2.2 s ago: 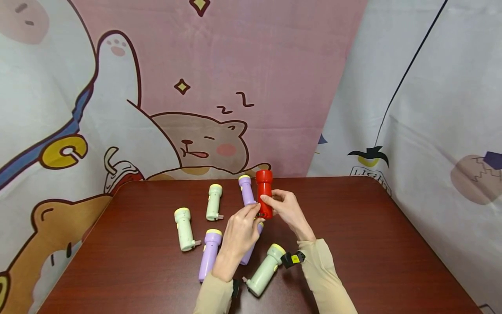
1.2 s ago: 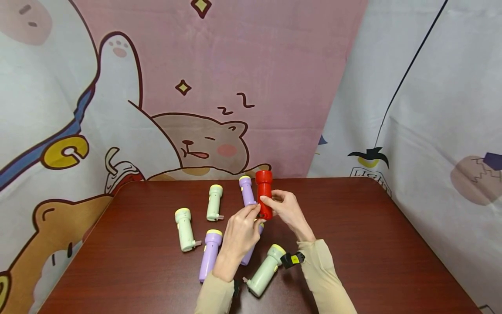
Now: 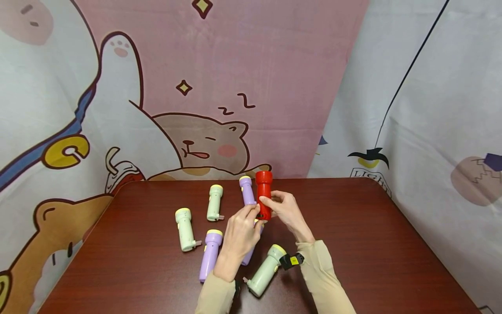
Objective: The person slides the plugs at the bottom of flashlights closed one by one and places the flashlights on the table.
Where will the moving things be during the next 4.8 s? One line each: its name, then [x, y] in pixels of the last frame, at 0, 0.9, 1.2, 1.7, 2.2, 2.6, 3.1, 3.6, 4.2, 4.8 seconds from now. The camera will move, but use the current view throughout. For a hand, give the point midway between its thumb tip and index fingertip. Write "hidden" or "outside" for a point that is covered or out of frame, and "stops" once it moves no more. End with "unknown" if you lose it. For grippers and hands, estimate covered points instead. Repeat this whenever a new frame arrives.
red flashlight: [264, 195] [265, 195] [265, 196] [265, 198] [269, 196] [284, 194] [322, 200] [350, 209] [357, 216] [358, 217]
left hand: [264, 215] [265, 215] [266, 216] [266, 218] [268, 216] [258, 214] [232, 210] [224, 210] [221, 217] [214, 232]
right hand: [263, 198] [264, 199] [265, 199] [266, 201] [270, 198] [286, 195] [325, 202] [354, 213] [361, 222] [362, 219]

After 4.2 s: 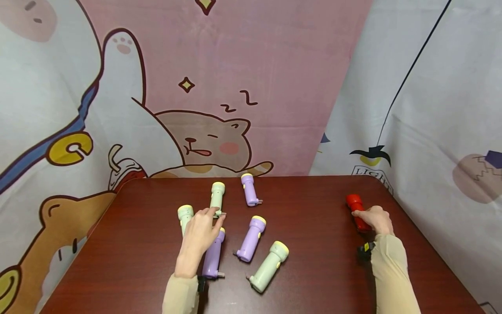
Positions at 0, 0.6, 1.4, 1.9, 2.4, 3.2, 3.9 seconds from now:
pale green flashlight: [269, 267] [269, 267] [269, 267] [268, 266] [267, 263] [271, 236] [273, 216]
left hand: [224, 214] [217, 229] [219, 228] [219, 227] [219, 227] [223, 223] [246, 223]
right hand: [362, 219] [363, 216] [289, 250] [278, 259] [273, 255] [274, 230] [278, 209]

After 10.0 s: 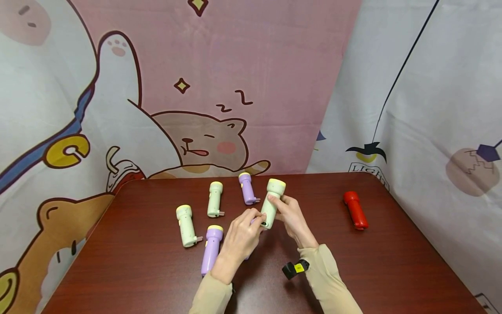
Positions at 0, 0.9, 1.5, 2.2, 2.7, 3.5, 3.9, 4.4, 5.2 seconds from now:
pale green flashlight: [271, 204] [271, 205] [274, 205] [303, 198] [325, 201] [335, 212] stops
left hand: [267, 222] [267, 221] [269, 224] [258, 223] [234, 226] [214, 235] stops
right hand: [271, 197] [270, 198] [273, 198] [305, 192] [328, 197] [337, 211] [337, 213] [337, 212] [293, 205]

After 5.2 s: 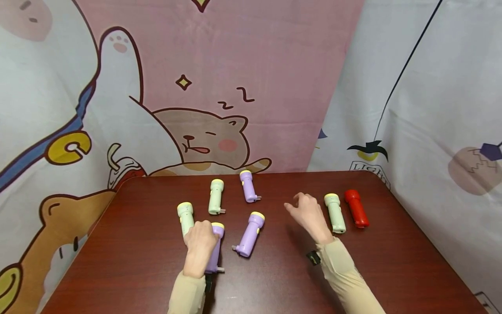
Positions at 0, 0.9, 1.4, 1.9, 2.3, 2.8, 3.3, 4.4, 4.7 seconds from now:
purple flashlight: [250, 235] [250, 235] [251, 234] [252, 232] [256, 223] [259, 212] [261, 206] [267, 200] [267, 199]
left hand: [214, 237] [215, 238] [214, 237] [215, 237] [215, 236] [215, 235] [231, 222] [259, 219] [260, 219]
right hand: [294, 203] [255, 228] [255, 230] [256, 227] [259, 220] [263, 208] [264, 199] [270, 195] [269, 194]

